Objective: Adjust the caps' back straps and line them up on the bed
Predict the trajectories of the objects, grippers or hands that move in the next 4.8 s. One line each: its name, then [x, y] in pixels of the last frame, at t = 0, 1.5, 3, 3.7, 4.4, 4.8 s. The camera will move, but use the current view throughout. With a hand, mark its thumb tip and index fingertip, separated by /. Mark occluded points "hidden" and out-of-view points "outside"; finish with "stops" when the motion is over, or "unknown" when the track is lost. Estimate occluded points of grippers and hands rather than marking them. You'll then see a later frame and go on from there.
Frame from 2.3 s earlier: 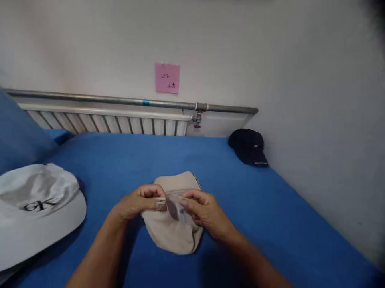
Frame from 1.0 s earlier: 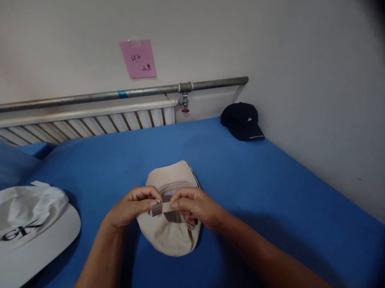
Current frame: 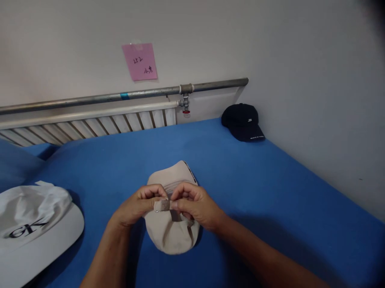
left hand: [167, 199]/[165, 203] [155, 185]/[164, 194] [168, 216]/[164, 215] [167, 213]/[161, 210] [165, 219]/[157, 220] [169, 213]/[162, 217]
right hand: [170, 205]/[174, 200] [169, 210]/[170, 201] [167, 213]/[175, 219] [167, 212]/[174, 219] [166, 217]/[168, 219] [167, 212]/[167, 212]

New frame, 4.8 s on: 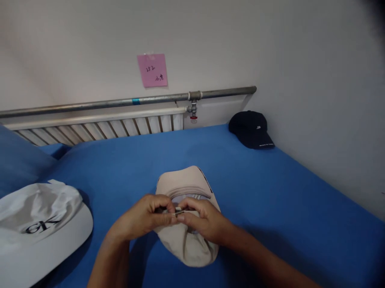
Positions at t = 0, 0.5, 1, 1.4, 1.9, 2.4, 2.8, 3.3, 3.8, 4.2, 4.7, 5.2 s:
left hand: [180, 218]/[173, 222] [181, 216]/[171, 219] [181, 215]/[168, 215] [173, 211]/[165, 217] [177, 212]/[169, 217] [175, 226]/[179, 226] [182, 215]/[184, 213] [175, 207]/[179, 191] [177, 206]/[177, 193] [178, 205]/[176, 193] [180, 205]/[177, 194] [180, 203]/[175, 195]
right hand: [178, 217]/[177, 217] [180, 213]/[183, 217] [182, 211]/[184, 218] [184, 204]/[189, 213] [183, 213]/[176, 209] [182, 217]/[183, 216] [183, 215]/[183, 212] [185, 215]/[185, 212] [185, 215]/[187, 219] [187, 210]/[189, 213] [184, 211]/[186, 212] [182, 206]/[188, 207]

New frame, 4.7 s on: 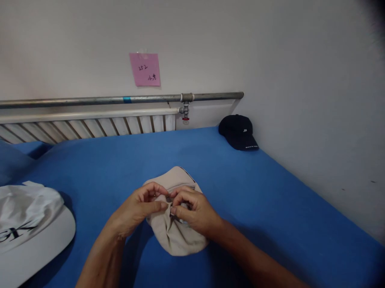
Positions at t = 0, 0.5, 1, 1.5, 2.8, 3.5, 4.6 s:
left hand: [170, 204]/[167, 193] [170, 202]/[165, 194] [169, 202]/[164, 192] [174, 202]/[166, 195] [173, 204]/[166, 196] [172, 203]/[166, 195] [160, 232]/[165, 237]
right hand: [174, 210]/[176, 211] [171, 205]/[178, 206] [175, 208]/[178, 209] [175, 207]/[177, 206] [172, 208]/[179, 204] [173, 214]/[170, 203] [191, 215]/[175, 218]

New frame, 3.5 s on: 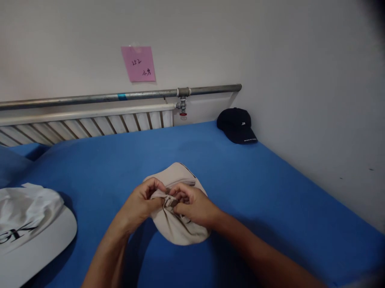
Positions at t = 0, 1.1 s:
left hand: [171, 198]/[164, 191] [158, 227]/[163, 232]
right hand: [172, 209]/[169, 198] [190, 209]/[174, 212]

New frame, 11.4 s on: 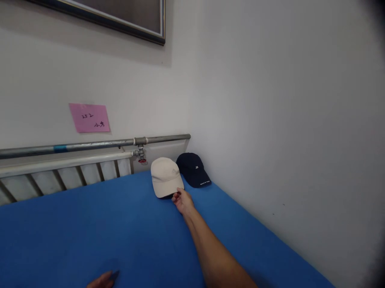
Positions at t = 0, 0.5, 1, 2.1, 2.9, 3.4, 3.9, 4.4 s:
white CK baseball cap: hidden hidden hidden hidden outside [107, 280] outside outside

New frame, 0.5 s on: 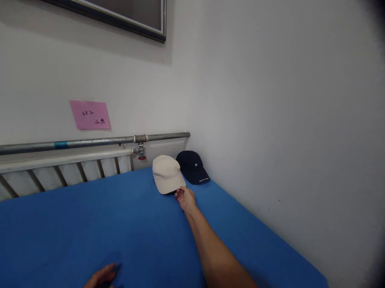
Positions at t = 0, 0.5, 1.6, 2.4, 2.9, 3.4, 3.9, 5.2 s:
white CK baseball cap: hidden hidden hidden [120, 281] [109, 268] outside outside outside

